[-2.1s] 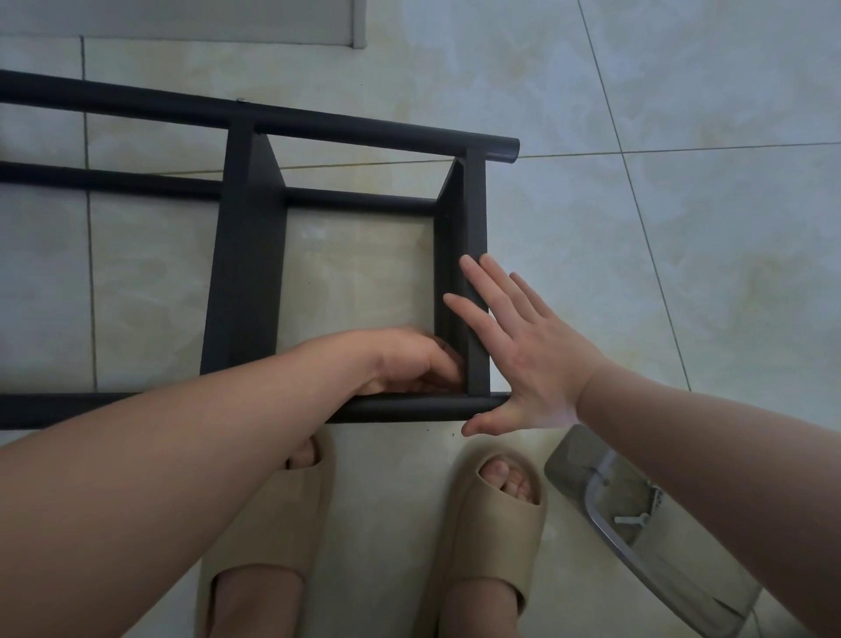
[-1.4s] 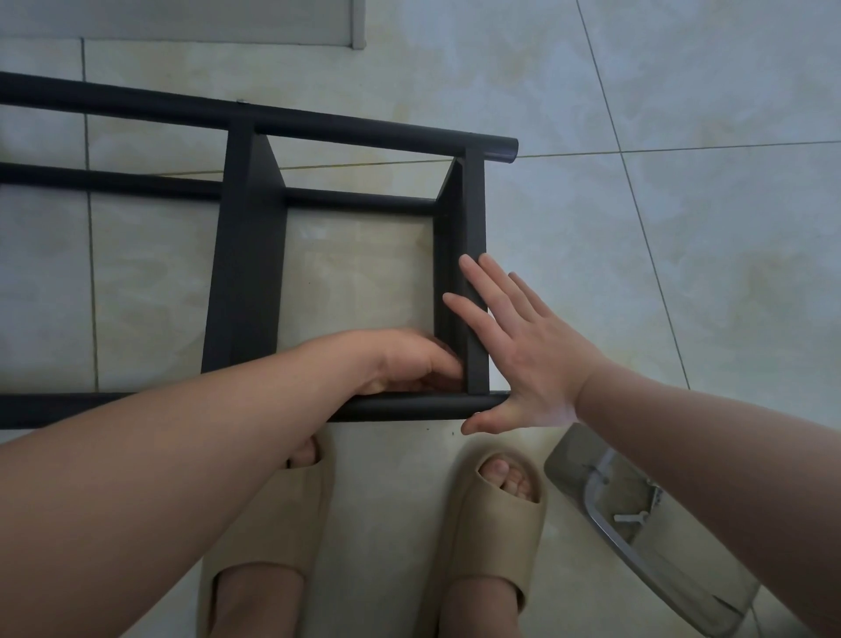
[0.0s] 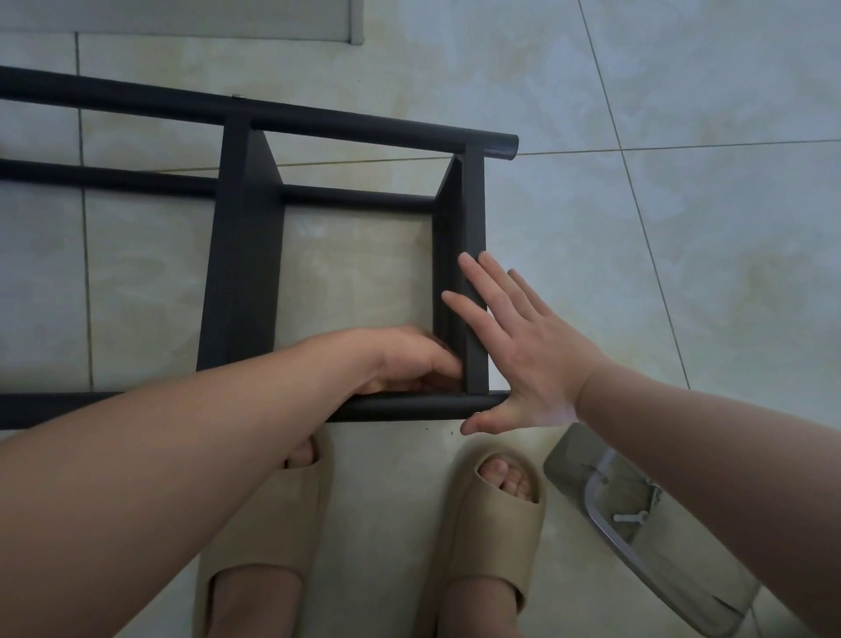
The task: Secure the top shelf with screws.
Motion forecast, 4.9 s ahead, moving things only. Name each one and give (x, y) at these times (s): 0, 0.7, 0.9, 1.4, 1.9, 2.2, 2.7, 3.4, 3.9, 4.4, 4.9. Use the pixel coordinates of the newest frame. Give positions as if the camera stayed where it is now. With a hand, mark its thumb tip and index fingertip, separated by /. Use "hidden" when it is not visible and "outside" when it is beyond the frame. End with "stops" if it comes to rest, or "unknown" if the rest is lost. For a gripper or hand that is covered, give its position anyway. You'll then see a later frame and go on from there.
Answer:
right hand: (453, 421)/(453, 286) (452, 422)/(452, 287) (452, 420)/(455, 278) (454, 421)/(467, 274) stops

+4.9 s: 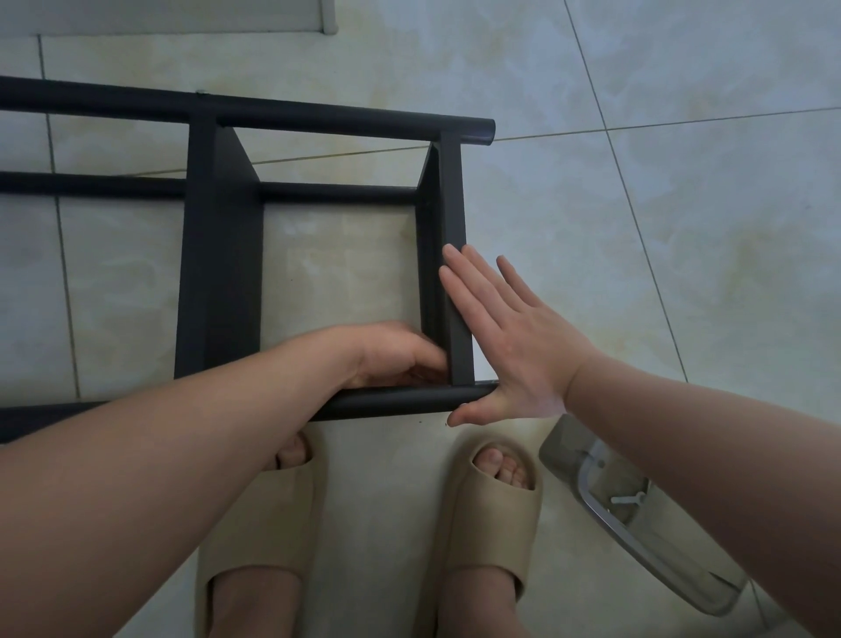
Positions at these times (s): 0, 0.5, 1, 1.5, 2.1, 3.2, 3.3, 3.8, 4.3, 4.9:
left hand: (447, 377)/(459, 385) (444, 377)/(455, 374) (442, 377)/(455, 378) (440, 376)/(449, 368) (442, 373)/(453, 370) (446, 373)/(457, 375) (446, 377)/(453, 379) (449, 380)/(461, 387) (446, 374)/(456, 380) (447, 380)/(448, 382)

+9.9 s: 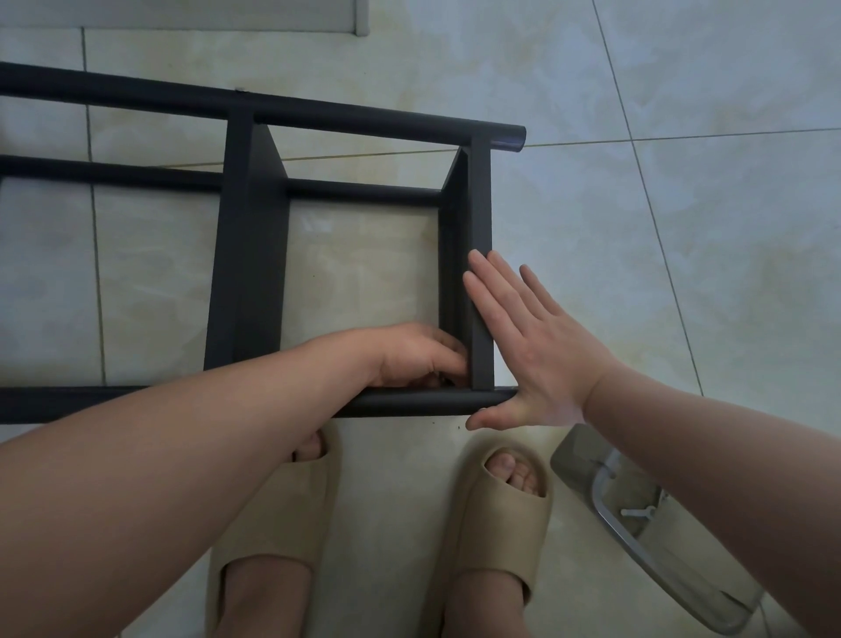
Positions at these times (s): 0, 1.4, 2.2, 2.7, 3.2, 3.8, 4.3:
black metal shelf rack: (248, 250) (248, 251) (249, 250) (252, 252) (255, 235) (222, 345) (214, 306)
left hand: (468, 381)/(471, 385) (459, 383)/(469, 377) (463, 383)/(470, 381) (456, 358)/(462, 362) (331, 416)/(318, 397) (354, 271)/(353, 258) (314, 150)/(320, 145)
right hand: (458, 416)/(470, 271) (457, 417)/(469, 272) (456, 417)/(469, 272) (462, 418)/(470, 273) (468, 400)/(450, 305) (590, 359)/(594, 162) (466, 258)/(527, 104)

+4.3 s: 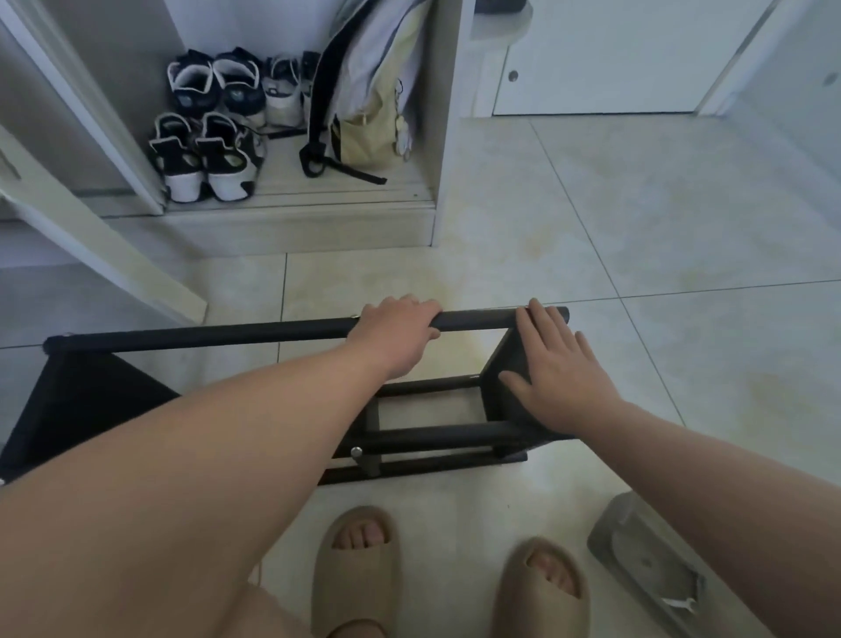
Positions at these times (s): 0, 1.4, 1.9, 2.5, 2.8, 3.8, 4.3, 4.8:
black metal shelf rack: (352, 401) (373, 377) (373, 377) (373, 377) (373, 377) (358, 352) (353, 365) (354, 398)
small silver screw: hidden hidden hidden hidden (620, 533) (646, 440) (595, 484) (602, 581)
left hand: (436, 322)/(436, 319) (636, 561)/(643, 525) (620, 561)/(611, 546) (626, 563)/(613, 547) (624, 562)/(611, 547) (535, 366)/(523, 370) (570, 411)/(542, 431) (574, 490)/(544, 514)
right hand: (502, 365)/(524, 303) (710, 566)/(698, 565) (621, 547)/(626, 541) (605, 534)/(617, 525) (626, 541)/(623, 534) (666, 443)/(658, 441) (602, 499)/(611, 499) (606, 598)/(617, 607)

